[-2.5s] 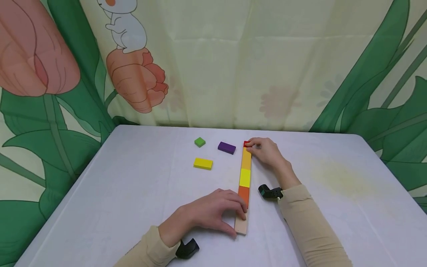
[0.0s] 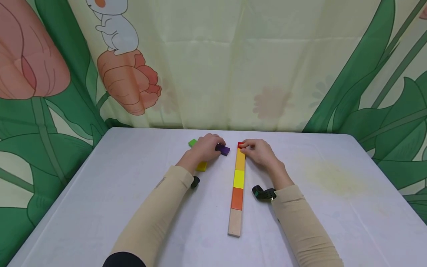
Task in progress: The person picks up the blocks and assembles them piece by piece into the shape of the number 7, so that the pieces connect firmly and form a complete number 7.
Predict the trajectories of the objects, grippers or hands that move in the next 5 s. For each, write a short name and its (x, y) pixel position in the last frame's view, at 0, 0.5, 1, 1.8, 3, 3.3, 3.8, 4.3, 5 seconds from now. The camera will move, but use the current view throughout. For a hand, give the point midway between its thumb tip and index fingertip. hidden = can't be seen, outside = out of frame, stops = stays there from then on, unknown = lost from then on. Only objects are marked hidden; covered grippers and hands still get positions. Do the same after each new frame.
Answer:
purple rectangular block: (223, 150) (228, 147) (231, 146) (232, 145) (232, 145) (232, 145) (232, 145) (232, 146) (229, 145)
left hand: (226, 149) (230, 146) (233, 145) (234, 145) (234, 145) (234, 145) (234, 145) (234, 145) (228, 144)

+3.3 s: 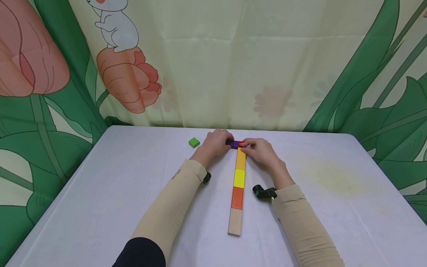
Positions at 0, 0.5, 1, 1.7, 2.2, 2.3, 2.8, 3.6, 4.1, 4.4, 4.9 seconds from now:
yellow rectangular block: (199, 166) (199, 166) (199, 166) (199, 166) (199, 166) (199, 166) (199, 166) (199, 166) (199, 163) (203, 160) (208, 157)
left hand: (234, 144) (235, 144) (234, 145) (228, 143) (214, 148) (212, 150) (205, 158) (200, 165) (204, 165) (207, 161) (211, 157)

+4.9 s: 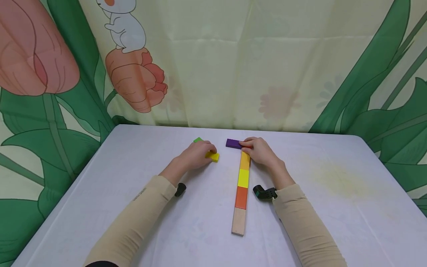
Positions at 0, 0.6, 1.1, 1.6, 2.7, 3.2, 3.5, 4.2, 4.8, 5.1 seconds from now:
yellow rectangular block: (212, 156) (215, 151) (216, 147) (219, 143) stops
left hand: (216, 157) (218, 152) (219, 147) (221, 144) (224, 141) stops

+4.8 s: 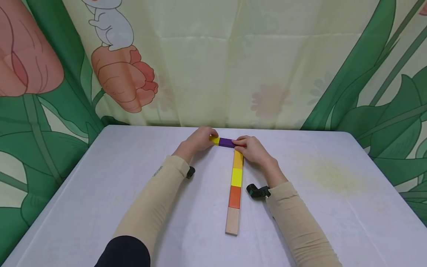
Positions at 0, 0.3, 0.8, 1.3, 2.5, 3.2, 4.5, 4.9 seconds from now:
small green square block: hidden hidden (191, 140) (191, 140) (195, 140) (197, 138) stops
left hand: (218, 140) (216, 138) (203, 138) (192, 141) (196, 141) (200, 139) stops

